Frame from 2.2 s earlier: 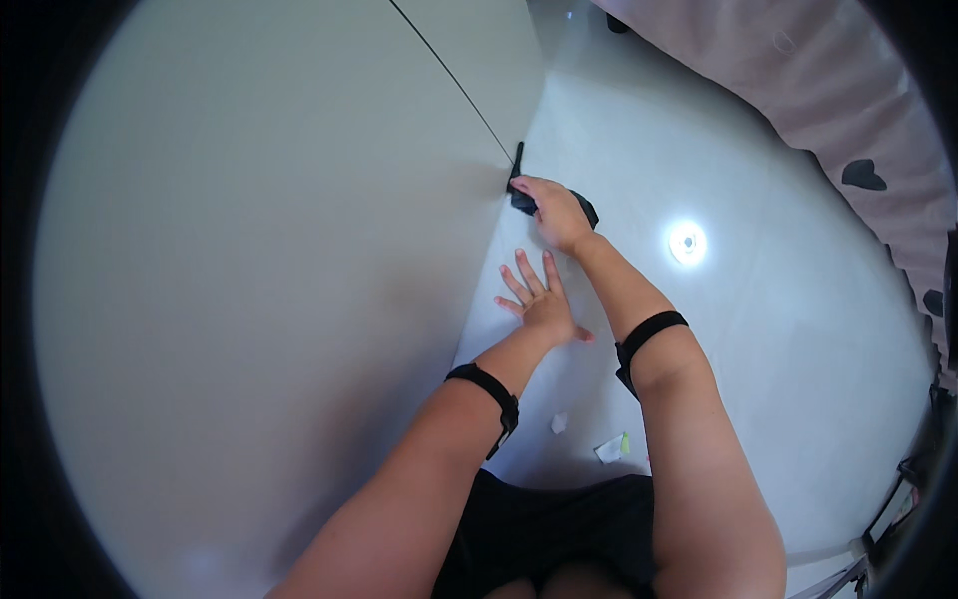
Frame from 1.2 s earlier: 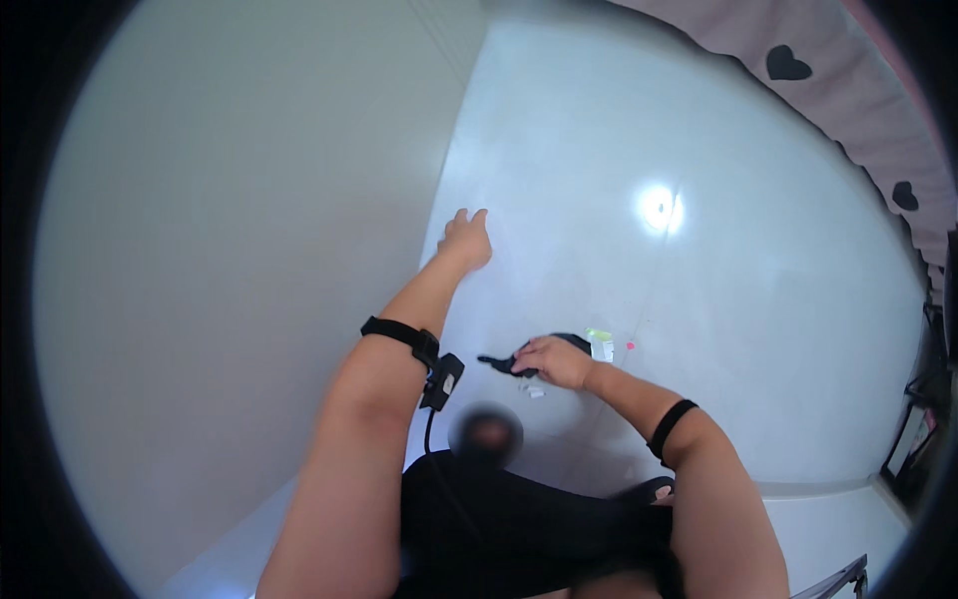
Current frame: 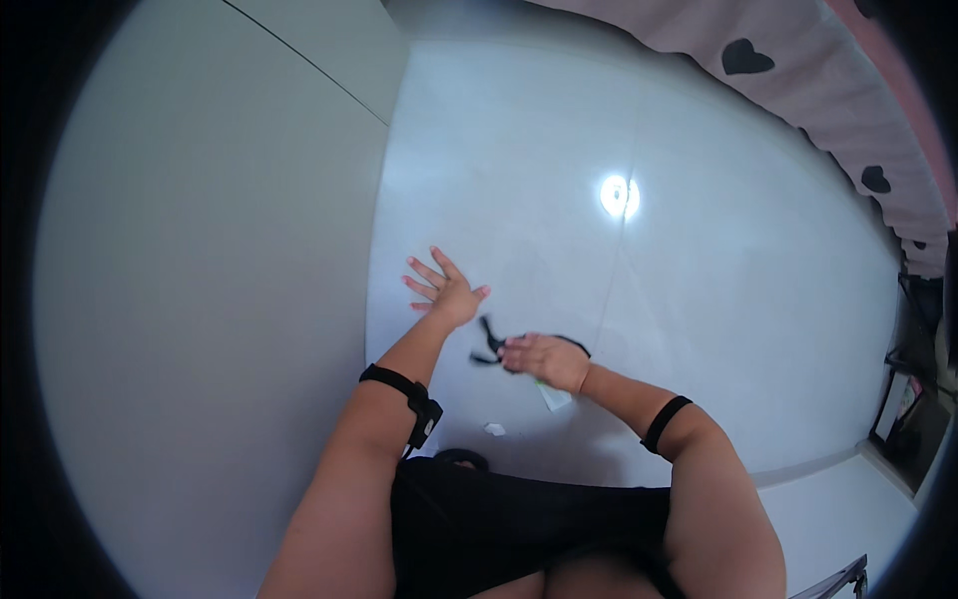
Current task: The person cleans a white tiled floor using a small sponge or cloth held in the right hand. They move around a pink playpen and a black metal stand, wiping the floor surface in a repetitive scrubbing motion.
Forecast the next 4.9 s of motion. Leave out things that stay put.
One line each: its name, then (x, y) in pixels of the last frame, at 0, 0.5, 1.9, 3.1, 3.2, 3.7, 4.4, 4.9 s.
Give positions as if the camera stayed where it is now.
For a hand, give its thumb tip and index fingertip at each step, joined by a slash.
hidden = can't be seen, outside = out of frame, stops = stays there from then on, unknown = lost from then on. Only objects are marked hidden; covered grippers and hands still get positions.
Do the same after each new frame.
black and yellow cleaning cloth: (509, 350) (755, 319) (669, 336) (534, 292) (521, 345) (634, 397) (603, 375) (429, 405)
white and green wrapper: (554, 397) (554, 397) (554, 397) (554, 397) (554, 397) (554, 397) (554, 397) (443, 429)
small white paper scrap: (495, 428) (495, 428) (495, 428) (495, 428) (495, 428) (495, 428) (495, 428) (407, 450)
right hand: (528, 360)/(508, 355) (754, 327)/(761, 304) (647, 368)/(654, 347) (528, 323)/(506, 305) (524, 369)/(501, 354) (645, 401)/(649, 380) (588, 397)/(598, 377) (445, 415)/(426, 407)

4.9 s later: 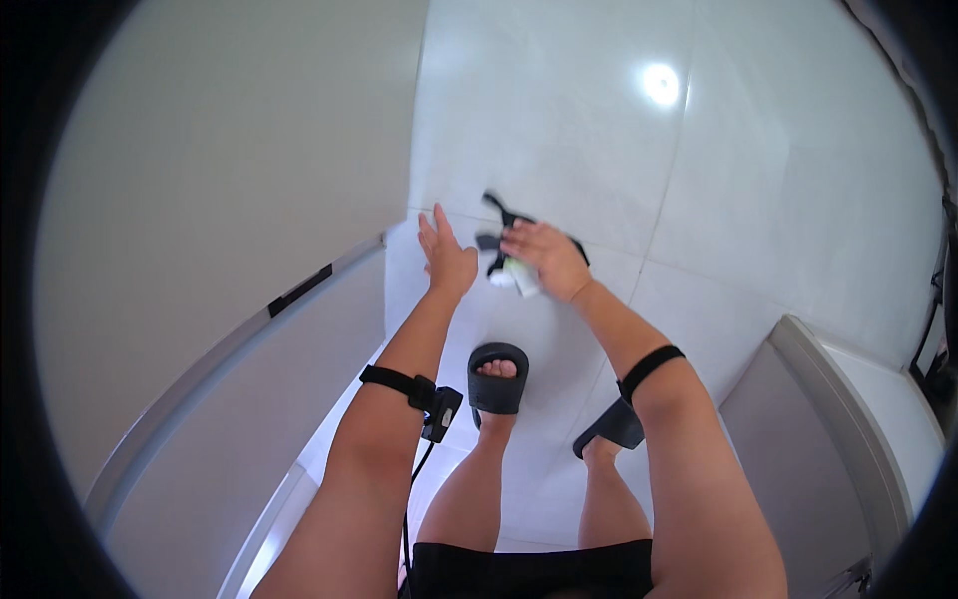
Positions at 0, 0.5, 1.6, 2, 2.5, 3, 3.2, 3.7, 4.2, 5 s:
black and yellow cleaning cloth: (512, 234) (695, 112) (673, 232) (512, 252) (706, 209) (518, 217) (532, 231) (766, 282) (697, 355) (571, 244)
white and green wrapper: (522, 277) (563, 292) (563, 292) (526, 287) (476, 280) (445, 292) hidden hidden hidden hidden
small white paper scrap: (500, 279) (554, 192) (554, 192) (554, 192) (554, 192) (507, 253) (473, 263) stops
left hand: (463, 255)/(439, 208) (449, 264)/(452, 216) (501, 309)/(458, 285) (513, 292)/(504, 254) (458, 278)/(471, 267) (447, 287)/(445, 267) (451, 277)/(457, 257) (478, 262)/(494, 250) (497, 272)/(515, 259) (445, 283)/(440, 263)
right hand: (534, 249)/(508, 237) (692, 128)/(694, 97) (662, 270)/(666, 238) (530, 292)/(516, 265) (700, 229)/(705, 208) (528, 252)/(512, 228) (555, 241)/(544, 218) (750, 301)/(760, 282) (698, 365)/(711, 344) (578, 251)/(582, 219)

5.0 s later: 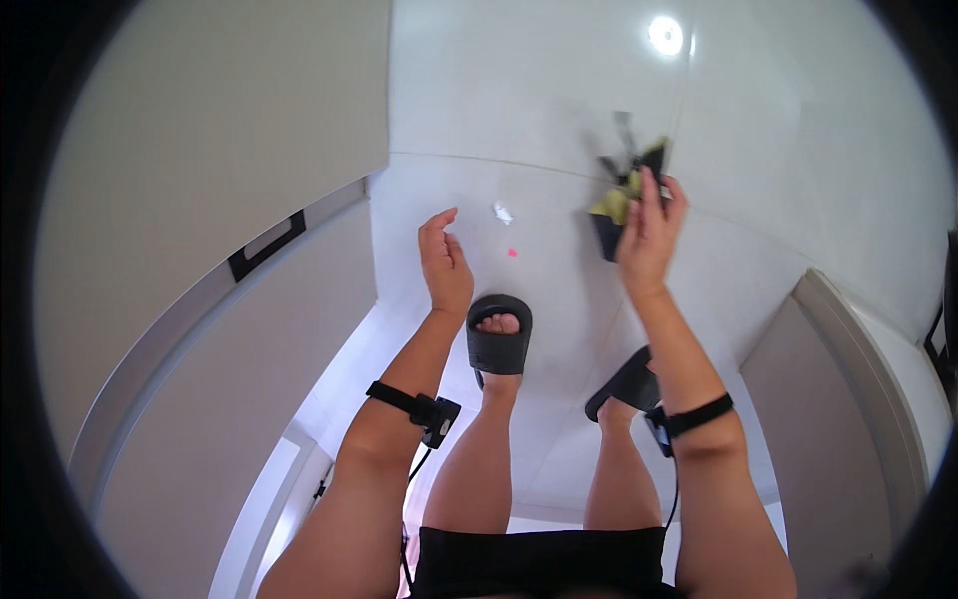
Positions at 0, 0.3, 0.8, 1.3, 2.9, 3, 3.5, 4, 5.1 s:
black and yellow cleaning cloth: (624, 199) (653, 210) (562, 225) (564, 225) (450, 289) (433, 287) (462, 209) (600, 128) (553, 280)
left hand: (466, 235)/(461, 210) (537, 259)/(532, 204) (515, 225)/(517, 218) (444, 251)/(460, 246) (393, 287)/(404, 277) (397, 288)/(408, 280) (413, 258)/(424, 250) (446, 206)/(457, 200) (440, 182)/(454, 174)
right hand: (630, 207)/(640, 174) (646, 238)/(666, 192) (567, 260)/(562, 209) (564, 235)/(571, 225) (477, 289)/(448, 295) (470, 273)/(437, 278) (488, 218)/(468, 211) (617, 146)/(594, 123) (558, 321)/(553, 263)

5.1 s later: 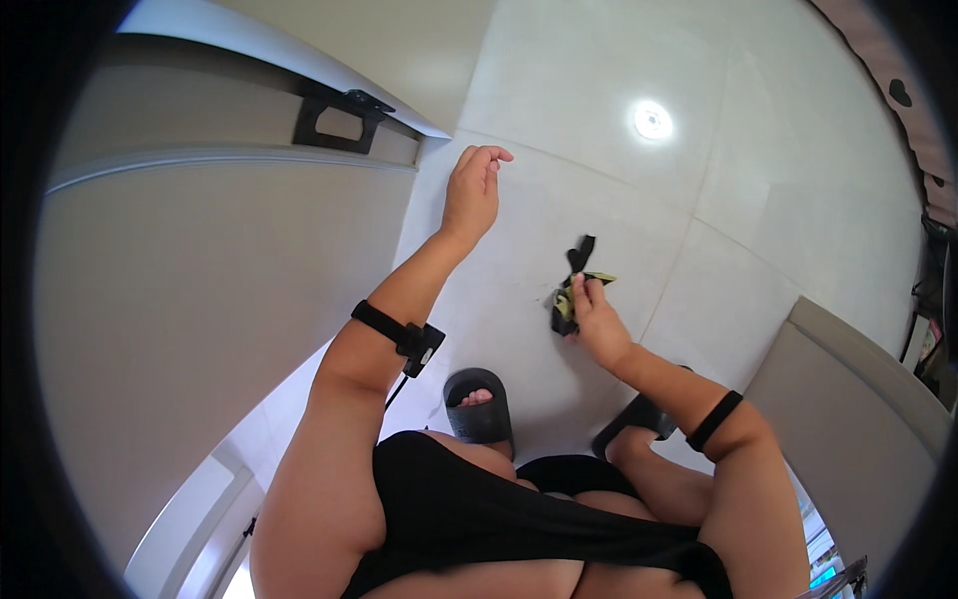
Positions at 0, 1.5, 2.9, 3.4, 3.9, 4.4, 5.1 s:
black and yellow cleaning cloth: (575, 292) (599, 193) (613, 238) (665, 224) (586, 277) (637, 246) (722, 195)
left hand: (490, 165)/(506, 159) (469, 198)/(479, 190) (474, 203)/(485, 201) (552, 215)/(559, 213) (543, 201)/(554, 197) (531, 207)/(541, 203) (562, 203)/(569, 214)
right hand: (573, 336)/(578, 273) (600, 197)/(600, 177) (621, 240)/(611, 229) (668, 233)/(667, 216) (597, 284)/(591, 262) (636, 262)/(634, 247) (707, 193)/(706, 199)

